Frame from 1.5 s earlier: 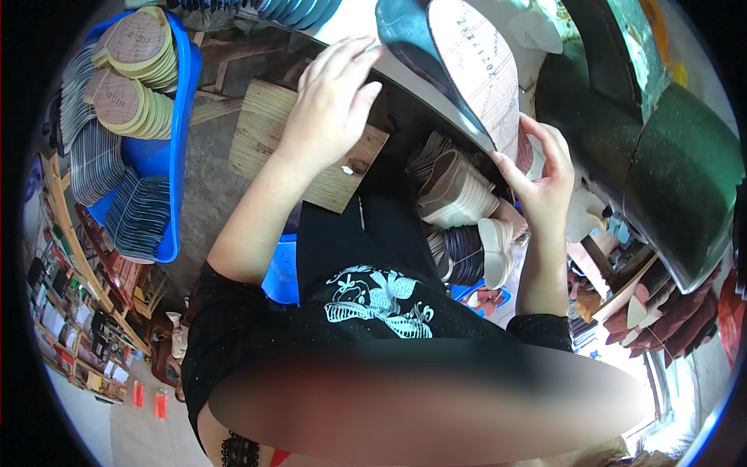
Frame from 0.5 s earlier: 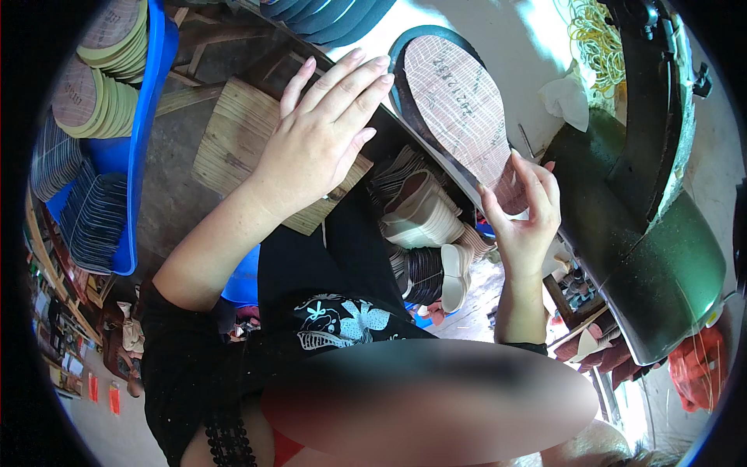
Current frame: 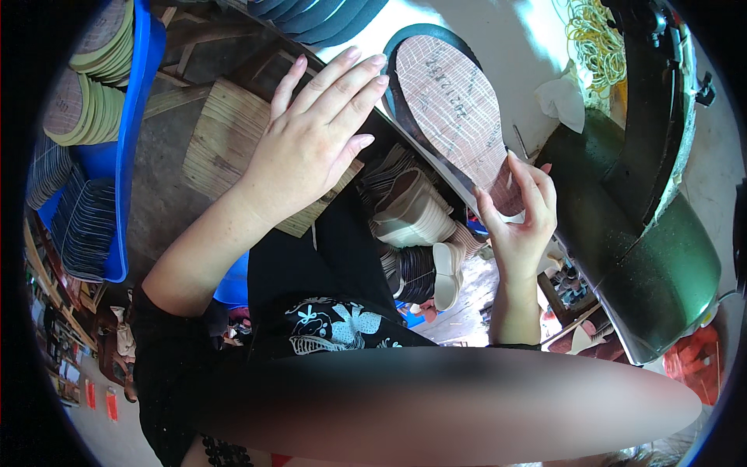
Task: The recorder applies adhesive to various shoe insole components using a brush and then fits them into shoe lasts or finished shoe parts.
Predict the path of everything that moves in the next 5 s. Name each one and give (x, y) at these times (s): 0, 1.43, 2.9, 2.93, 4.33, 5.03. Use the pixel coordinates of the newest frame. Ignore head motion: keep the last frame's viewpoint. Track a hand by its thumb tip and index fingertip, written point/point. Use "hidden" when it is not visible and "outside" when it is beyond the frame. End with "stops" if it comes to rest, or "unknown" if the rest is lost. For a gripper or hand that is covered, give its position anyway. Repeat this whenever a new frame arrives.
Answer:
pink patterned insole board: (461, 126) (466, 125) (466, 148) (475, 153) (461, 145) (458, 140)
right hand: (484, 193)/(510, 159) (488, 194)/(516, 158) (472, 203)/(520, 174) (479, 205)/(529, 182) (501, 193)/(493, 185) (495, 186)/(492, 181)

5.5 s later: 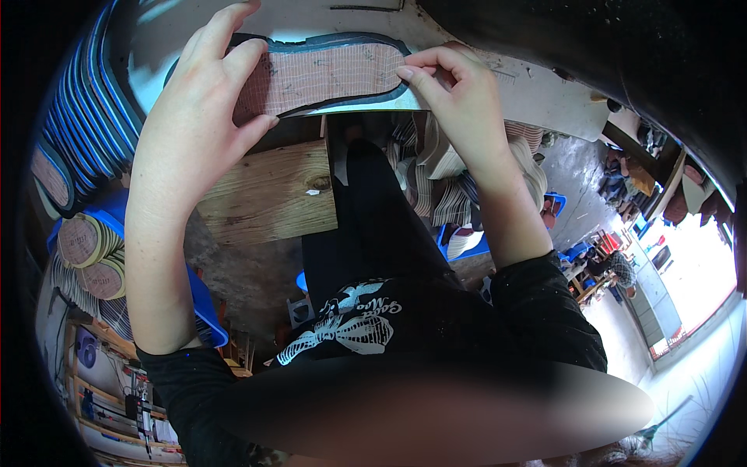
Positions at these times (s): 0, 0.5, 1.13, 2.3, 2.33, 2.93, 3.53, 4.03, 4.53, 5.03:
pink patterned insole board: (301, 78) (294, 82) (204, 85) (265, 65) (264, 68) (267, 50) (276, 95) hidden hidden hidden
black fabric-covered sole pad: (303, 44) (303, 44) (303, 44) (303, 44) (303, 44) (303, 44) (300, 60) (239, 269) (246, 371) (237, 442)
left hand: (249, 110)/(258, 46) (254, 109)/(263, 48) (272, 97)/(267, 59) (279, 140)/(268, 92) (272, 145)/(260, 91) (280, 114)/(266, 68) (264, 213)/(204, 186) (206, 326)/(150, 251) (152, 415)/(150, 390) outside
right hand: (406, 76)/(414, 69) (388, 94)/(365, 62) (353, 132)/(295, 101) (328, 137)/(295, 85) (332, 138)/(294, 85) (323, 116)/(289, 68) (329, 106)/(289, 75) (227, 316)/(216, 275) (169, 422)/(181, 410) outside

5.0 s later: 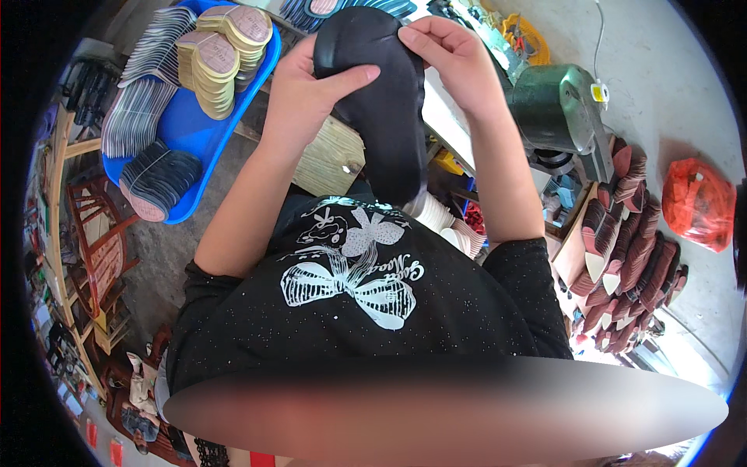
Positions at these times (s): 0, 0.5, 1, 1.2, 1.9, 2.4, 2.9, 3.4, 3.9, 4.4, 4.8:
black fabric-covered sole pad: (379, 103) (387, 97) (395, 93) (397, 92) (375, 86) (396, 87) (394, 89) (403, 87) (395, 92) (364, 73) (423, 72)
left hand: (375, 68)/(370, 51) (389, 56)/(381, 36) (404, 29)/(402, 24) (398, 27)/(392, 18) (389, 39)/(379, 15) (393, 81)/(387, 53) (378, 38)/(388, 28) (375, 28)/(397, 30) (388, 51)/(387, 44) outside (362, 36)/(385, 9)
right hand: (402, 36)/(401, 38) (415, 23)/(419, 28) (431, 13)/(438, 8) (425, 4)/(437, 3) (415, 30)/(427, 17) (451, 81)/(451, 57) (403, 47)/(411, 18) (417, 33)/(415, 21) (406, 6)/(405, 17) (393, 91)/(395, 85) (414, 74)/(362, 94)

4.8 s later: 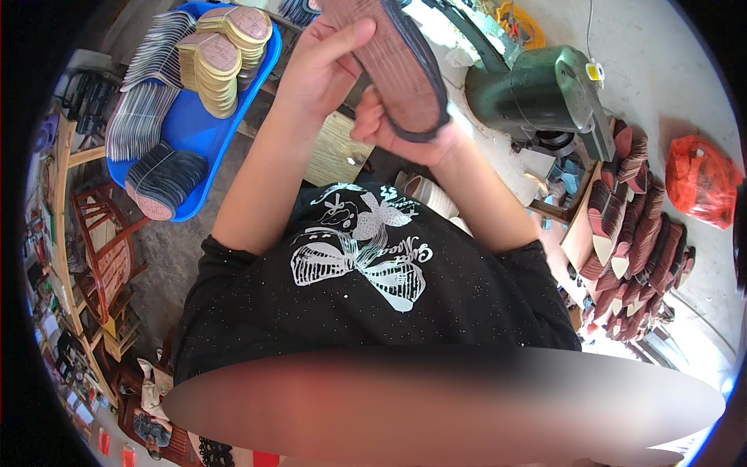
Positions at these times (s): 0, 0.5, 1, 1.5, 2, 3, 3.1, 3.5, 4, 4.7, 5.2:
pink patterned insole board: (391, 58) (369, 44) (384, 33) (412, 41) (412, 26) (409, 23) (407, 24) (386, 50) (347, 44) (425, 70) (474, 93)
black fabric-covered sole pad: (421, 53) (409, 30) (425, 34) (445, 70) (441, 79) (426, 63) (425, 63) (413, 74) (375, 45) (431, 70) (499, 88)
left hand: (362, 20)/outside (365, 6)/outside (358, 12)/outside (376, 43)/(372, 27) (367, 45)/(361, 41) (370, 42)/(357, 7) (370, 41)/(356, 7) (379, 34)/(382, 10) outside (400, 19)/(424, 22) (380, 57)/(381, 42)
right hand: (413, 54)/(365, 74) (414, 83)/(397, 76) (419, 77)/(412, 63) (438, 40)/(436, 27) (438, 52)/(446, 39) (452, 34)/(462, 25) (454, 35)/(464, 24) (434, 26)/outside (510, 32)/(495, 20) (462, 153)/(480, 108) (504, 158)/(507, 148)

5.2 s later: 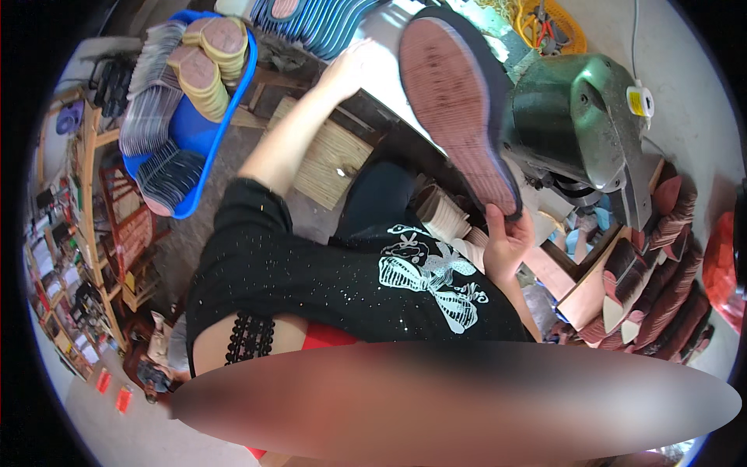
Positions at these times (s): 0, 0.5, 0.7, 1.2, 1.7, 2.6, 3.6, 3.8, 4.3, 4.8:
pink patterned insole board: (458, 117) (469, 179) (443, 155) (397, 83) (379, 41) (345, 40) (353, 53) (357, 60) (358, 68) (363, 62)
black fabric-covered sole pad: (495, 111) (487, 167) (464, 143) (422, 75) (414, 41) (371, 37) (374, 64) (378, 70) (383, 80) (393, 77)
left hand: (369, 61)/(372, 42) (385, 45)/(385, 25) (382, 50)/(381, 29) (392, 52)/(391, 29) (398, 62)/(407, 44) (335, 8)/outside (350, 53)/(365, 44) (350, 66)/(367, 54) (344, 83)/(367, 68) (344, 86)/(372, 64)
right hand: (485, 208)/(493, 195) (506, 247)/(517, 233) (494, 225)/(500, 211) (448, 151)/(449, 143) (395, 119)/(399, 106) (370, 110)/(365, 107) (355, 96)/(358, 95) (358, 91)/(363, 90) (364, 82)/(371, 94) (371, 75)/(376, 70)

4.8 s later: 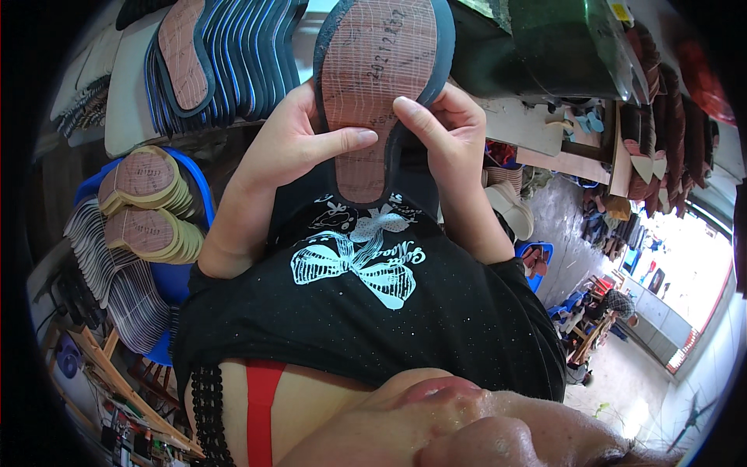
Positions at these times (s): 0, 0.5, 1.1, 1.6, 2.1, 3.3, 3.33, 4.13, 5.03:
pink patterned insole board: (371, 93) (390, 105) (434, 138) (464, 195) (483, 250) hidden hidden hidden (502, 416)
black fabric-covered sole pad: (426, 93) (424, 134) (437, 111) (482, 193) (493, 242) (530, 338) (524, 344) (469, 404) (503, 417)
left hand: (370, 136)/(373, 90) (376, 124)/(380, 90) (413, 141)/(416, 121) (466, 197)/(466, 186) (484, 246)/(485, 238) (532, 331)/(527, 335) (526, 337)/(520, 341) (474, 401)/(471, 401) (505, 416)/(509, 411)
right hand: (403, 105)/(400, 96) (449, 80)/(453, 70) (462, 117)/(469, 114) (481, 198)/(490, 190) (488, 253)/(493, 249) (533, 337)/(525, 344) (527, 343)/(519, 350) (468, 405)/(463, 406) (497, 420)/(496, 419)

